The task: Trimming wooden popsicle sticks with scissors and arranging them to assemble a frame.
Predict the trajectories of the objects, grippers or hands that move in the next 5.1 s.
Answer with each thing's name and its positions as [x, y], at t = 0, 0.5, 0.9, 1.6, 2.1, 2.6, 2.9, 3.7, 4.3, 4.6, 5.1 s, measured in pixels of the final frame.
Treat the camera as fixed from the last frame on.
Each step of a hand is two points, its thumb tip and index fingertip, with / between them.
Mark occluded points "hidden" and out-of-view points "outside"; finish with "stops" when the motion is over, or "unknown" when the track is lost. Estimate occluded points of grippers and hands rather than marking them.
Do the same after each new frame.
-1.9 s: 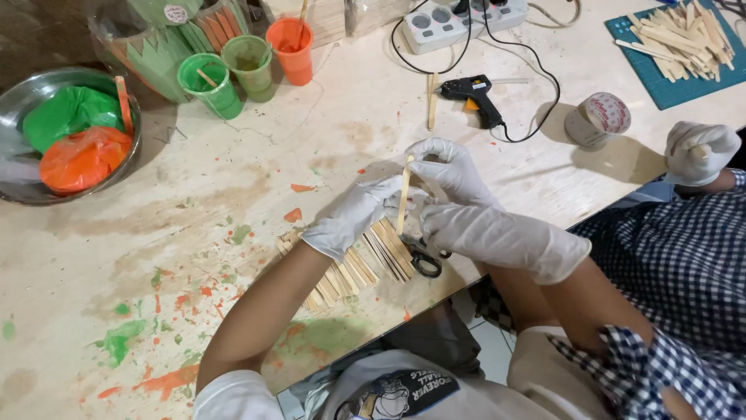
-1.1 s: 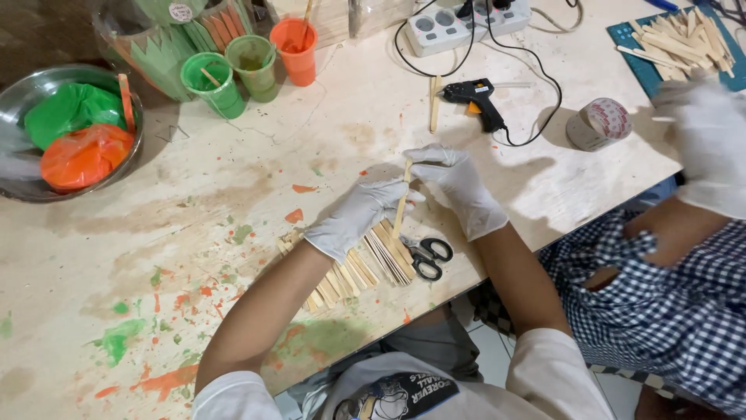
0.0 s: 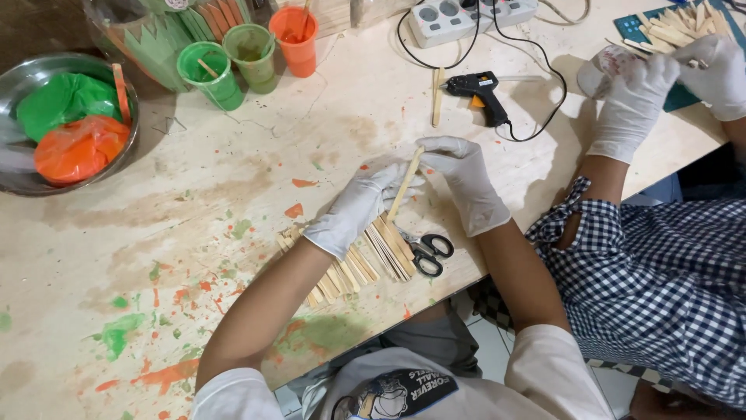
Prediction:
black-handled scissors: [425, 251] [425, 251] [425, 251] [425, 251] [425, 251] [425, 251] [425, 251] [425, 251] [445, 249] [453, 237] [425, 221]
pale wooden popsicle stick: [406, 183] [410, 177] [410, 180] [408, 195] [413, 200] [388, 168] [389, 168] [415, 159] [414, 156] [418, 160] [432, 178]
left hand: [408, 164]/[417, 162] [415, 173]/[423, 171] [413, 179]/[421, 175] [419, 187]/[427, 187] [424, 192]/[424, 190] [393, 170]/[391, 169] [399, 167]/[398, 163] [395, 166]/[393, 160] [396, 168]/[396, 160] [405, 173]/[404, 166] [409, 181]/[407, 175]
right hand: [416, 160]/[419, 144] [424, 150]/[432, 132] [422, 152]/[429, 134] [410, 171]/[415, 151] [409, 175]/[412, 158] [407, 179]/[404, 165] [398, 179]/[399, 173] [438, 245]/[439, 224] [453, 270]/[457, 231] [460, 252]/[463, 215] [406, 231]/[412, 199]

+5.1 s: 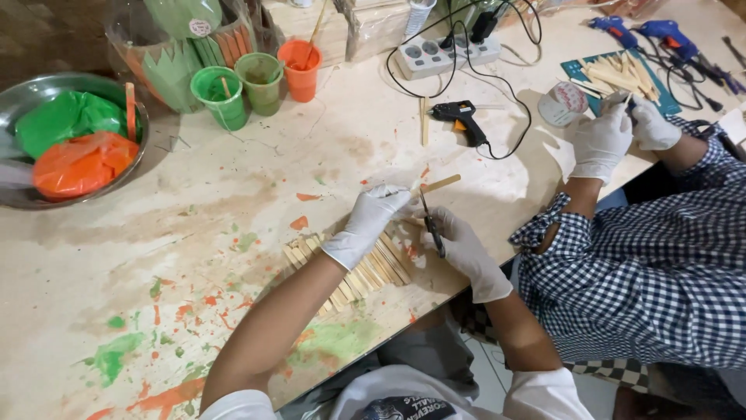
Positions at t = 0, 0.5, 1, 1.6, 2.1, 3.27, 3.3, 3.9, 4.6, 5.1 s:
black-handled scissors: [431, 225] [429, 222] [431, 223] [430, 222] [429, 223] [467, 202] [467, 203] [455, 220] [450, 231] [442, 218]
pale wooden popsicle stick: [434, 187] [434, 189] [432, 190] [429, 193] [411, 204] hidden hidden [419, 239] stops
left hand: [411, 192]/[408, 188] [427, 201]/[421, 204] [422, 203]/[417, 208] [415, 200]/[409, 208] [418, 201]/[411, 212] [413, 195]/[401, 156] [413, 196]/[397, 154] [339, 97]/[333, 74] [334, 79]/[329, 77] [416, 207]/[420, 191]
right hand: [414, 235]/[416, 208] [418, 229]/[419, 210] [421, 233]/[418, 219] [421, 225]/[419, 220] [418, 228]/[419, 218] [445, 208]/[460, 194] [445, 209]/[460, 195] [445, 227]/[451, 213] [440, 236]/[455, 223] [434, 231]/[445, 211]

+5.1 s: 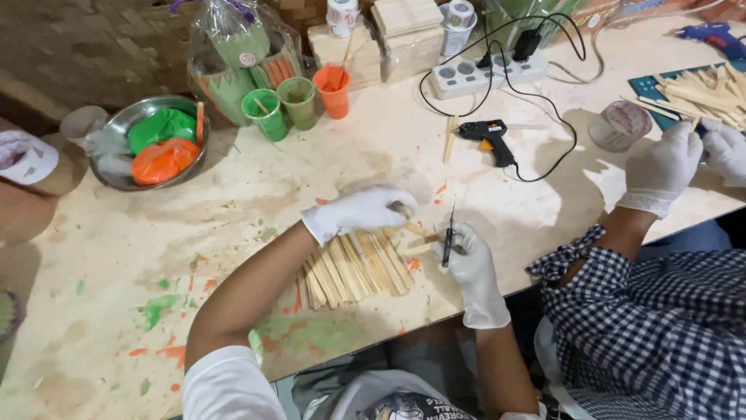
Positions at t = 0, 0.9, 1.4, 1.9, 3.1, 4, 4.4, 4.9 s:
pale wooden popsicle stick: [416, 250] [416, 250] [416, 250] [416, 250] [416, 250] [416, 250] [416, 250] [415, 270]
left hand: [407, 221]/[417, 207] [361, 168]/[376, 134] [280, 173]/[300, 125] [334, 215]/[363, 193] [416, 300]/[419, 286] [382, 285]/[383, 265] [361, 286]/[361, 264] [398, 287]/[405, 264]
right hand: [429, 248]/[444, 230] [382, 298]/[388, 298] [326, 398]/[357, 410] [342, 374]/[358, 373] [438, 258]/[440, 250] [432, 259]/[435, 253] [419, 268]/[421, 256] [426, 274]/[430, 272]

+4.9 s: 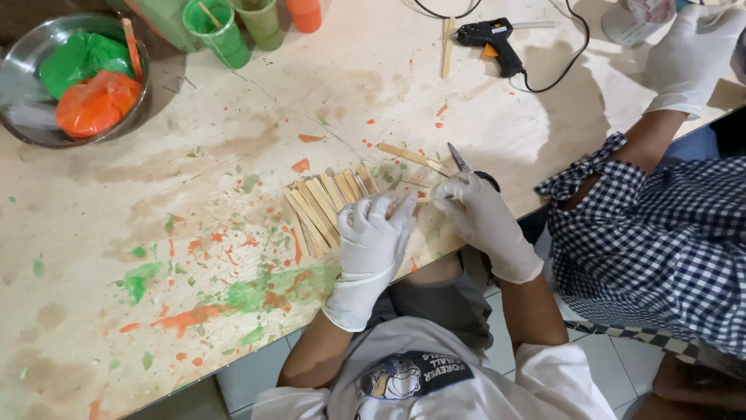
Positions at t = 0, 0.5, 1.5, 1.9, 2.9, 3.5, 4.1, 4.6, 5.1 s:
black-handled scissors: [465, 169] [471, 181] [462, 253] [457, 255] [455, 249] [456, 269] [449, 255] [457, 256] [456, 260]
pale wooden popsicle stick: [420, 201] [410, 207] [440, 233] [442, 236] [438, 232] [437, 236] stops
left hand: [407, 222]/[415, 196] [411, 221]/[407, 212] [438, 246]/[444, 245] [445, 247]/[450, 249] [442, 245]/[444, 246] [446, 246]/[431, 237] [439, 245]/[432, 239] stops
right hand: [435, 204]/[439, 201] [472, 199]/[484, 187] [441, 277]/[434, 234] [433, 277]/[442, 263] [425, 273]/[427, 249] [429, 280]/[432, 243] [424, 268]/[429, 250] [438, 275]/[435, 247] [436, 279]/[439, 261]

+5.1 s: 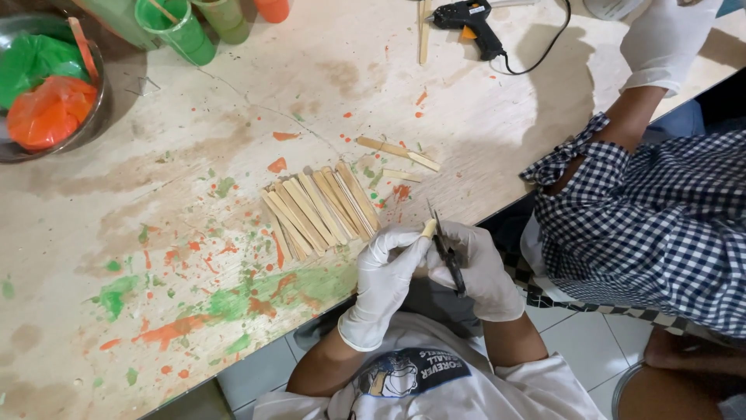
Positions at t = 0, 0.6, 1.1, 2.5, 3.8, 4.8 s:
black-handled scissors: [445, 250] [452, 231] [442, 252] [447, 244] [461, 235] [437, 261]
pale wooden popsicle stick: [428, 231] [422, 227] [428, 230] [421, 232] [413, 240] [425, 240]
left hand: [429, 239]/[423, 234] [425, 237]/[419, 232] [421, 238]/[416, 232] [422, 239]/[419, 240] [410, 242]/[408, 241] [427, 249]/[418, 241]
right hand: [423, 273]/[425, 254] [427, 250]/[425, 227] [409, 267]/[413, 243] [430, 243]/[418, 241] [439, 253]/[419, 223] [415, 281]/[416, 266]

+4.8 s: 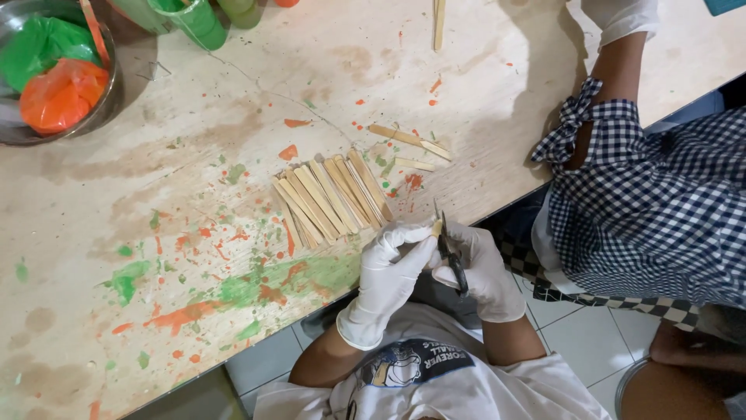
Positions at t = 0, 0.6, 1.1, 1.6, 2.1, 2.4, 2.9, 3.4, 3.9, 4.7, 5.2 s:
black-handled scissors: [449, 250] [458, 234] [447, 251] [442, 244] [450, 257] [454, 255] [453, 250] [451, 255] [454, 260] [476, 236] [469, 252]
pale wooden popsicle stick: [436, 229] [431, 227] [433, 228] [429, 225] [429, 224] [423, 225] [428, 233] [431, 233] [438, 237] [435, 228] [422, 244]
left hand: [439, 238]/[429, 229] [439, 238]/[430, 229] [428, 234]/[422, 227] [428, 233]/[420, 224] [432, 228]/[424, 217] [424, 230]/[418, 220] [437, 240]/[426, 228] [441, 240]/[430, 230] [445, 247]/[438, 242] [421, 229]/[435, 220] [435, 243]/[434, 238]
right hand: [426, 270]/[427, 255] [430, 248]/[428, 230] [420, 278]/[424, 256] [419, 267]/[420, 247] [418, 280]/[418, 221] [431, 275]/[419, 207] [436, 285]/[440, 249] [429, 278]/[434, 250] [433, 284]/[444, 257] [445, 253]/[472, 200] [453, 267]/[468, 226]

